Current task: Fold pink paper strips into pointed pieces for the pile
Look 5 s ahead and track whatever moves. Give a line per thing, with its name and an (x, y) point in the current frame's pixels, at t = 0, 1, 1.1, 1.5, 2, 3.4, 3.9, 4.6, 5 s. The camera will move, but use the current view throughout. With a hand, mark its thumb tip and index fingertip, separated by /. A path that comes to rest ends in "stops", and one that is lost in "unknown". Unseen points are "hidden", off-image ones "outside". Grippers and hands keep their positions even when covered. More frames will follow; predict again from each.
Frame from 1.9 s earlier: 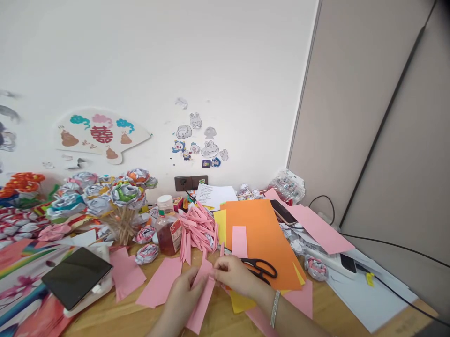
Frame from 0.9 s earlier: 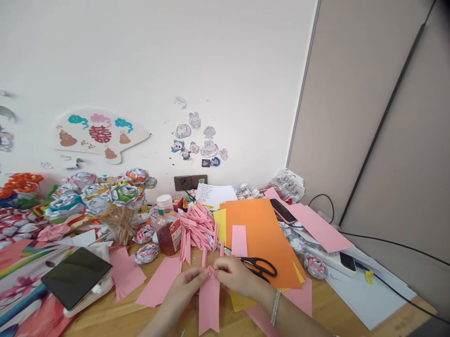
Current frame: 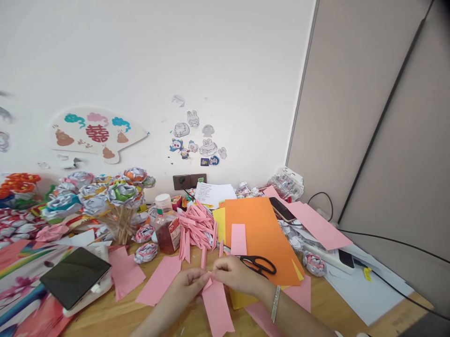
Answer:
pink paper strip: (217, 305) (223, 301) (223, 302) (222, 297) (206, 258) (210, 295) (210, 301) (206, 285) (204, 284)
left hand: (212, 270)/(208, 288) (217, 283)/(206, 292) (217, 286)/(209, 296) (219, 291)/(213, 292) (207, 262)/(200, 269) (206, 261)/(210, 278) (213, 270)/(210, 286) (205, 264)/(205, 269) (205, 266)/(207, 266)
right hand: (214, 276)/(226, 277) (213, 282)/(227, 283) (212, 284)/(225, 286) (214, 280)/(226, 283) (218, 253)/(223, 261) (209, 275)/(222, 277) (212, 280)/(225, 282) (212, 260)/(214, 271) (205, 270)/(204, 271)

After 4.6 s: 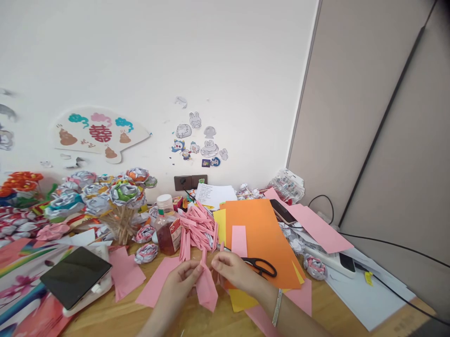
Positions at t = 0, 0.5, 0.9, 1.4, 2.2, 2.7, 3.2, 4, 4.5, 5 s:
pink paper strip: (206, 286) (204, 285) (208, 292) (209, 296) (211, 300) (209, 300) (211, 293) (209, 266) (209, 264) (208, 269)
left hand: (206, 266)/(205, 271) (206, 268)/(208, 267) (209, 268)/(212, 273) (209, 272)/(213, 273) (210, 276)/(209, 285) (211, 275)/(202, 289) (208, 268)/(197, 285) (204, 263)/(202, 264) (200, 261)/(201, 258) (202, 260)/(200, 264)
right hand: (212, 261)/(214, 273) (205, 271)/(205, 273) (207, 270)/(210, 275) (207, 273)/(211, 275) (208, 273)/(211, 277) (212, 270)/(213, 276) (210, 268)/(212, 278) (219, 255)/(216, 255) (220, 255)/(215, 253) (220, 258)/(214, 261)

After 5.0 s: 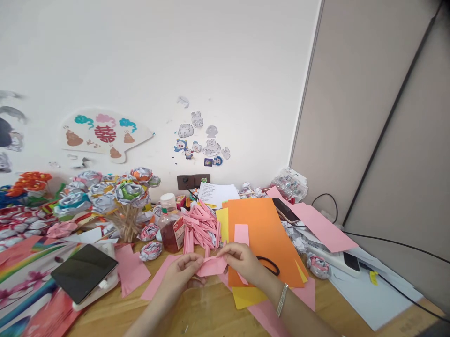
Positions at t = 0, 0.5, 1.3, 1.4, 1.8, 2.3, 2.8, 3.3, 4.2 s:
pink paper strip: (212, 267) (215, 274) (219, 276) (218, 276) (218, 279) (216, 280) (214, 285) (214, 297) (215, 267)
left hand: (206, 257)/(204, 262) (214, 267)/(211, 272) (216, 273)/(216, 274) (214, 271)/(213, 274) (216, 273)/(213, 277) (215, 271)/(207, 281) (213, 277)/(203, 290) (221, 281)/(207, 294) (208, 258)/(203, 270)
right hand: (223, 256)/(217, 258) (216, 267)/(215, 270) (220, 266)/(220, 270) (219, 267)/(220, 272) (216, 269)/(219, 275) (221, 270)/(221, 275) (222, 271)/(222, 277) (212, 272)/(207, 271) (220, 256)/(217, 264)

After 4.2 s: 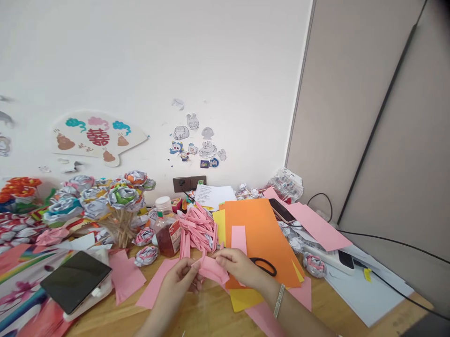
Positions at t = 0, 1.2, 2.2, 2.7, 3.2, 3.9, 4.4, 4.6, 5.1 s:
left hand: (204, 262)/(200, 274) (198, 265)/(199, 263) (208, 268)/(204, 273) (208, 270)/(205, 273) (208, 275)/(212, 268) (208, 272)/(207, 282) (209, 274)/(208, 279) (208, 274)/(208, 281) (209, 271)/(205, 275)
right hand: (217, 259)/(214, 267) (218, 256)/(209, 253) (214, 268)/(207, 269) (213, 270)/(212, 278) (216, 267)/(213, 274) (213, 269)/(210, 275) (214, 271)/(210, 276) (215, 272)/(211, 278) (218, 270)/(218, 276)

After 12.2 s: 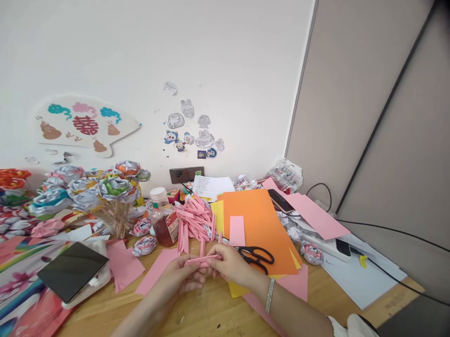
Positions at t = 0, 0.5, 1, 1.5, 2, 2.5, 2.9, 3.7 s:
pink paper strip: (202, 260) (202, 261) (201, 261) (201, 262) (205, 267) (203, 265) (202, 265) (205, 270)
left hand: (205, 258)/(208, 264) (207, 263)/(207, 268) (206, 263)/(205, 269) (207, 265)/(203, 274) (208, 273)/(207, 279) (202, 274)/(202, 277) (208, 266)/(205, 274) (208, 267)/(203, 280)
right hand: (208, 261)/(207, 262) (206, 263)/(208, 263) (204, 262)/(209, 262) (209, 261)/(210, 263) (204, 273)/(210, 273) (211, 272)/(211, 269) (210, 266)/(207, 272) (208, 265)/(214, 276)

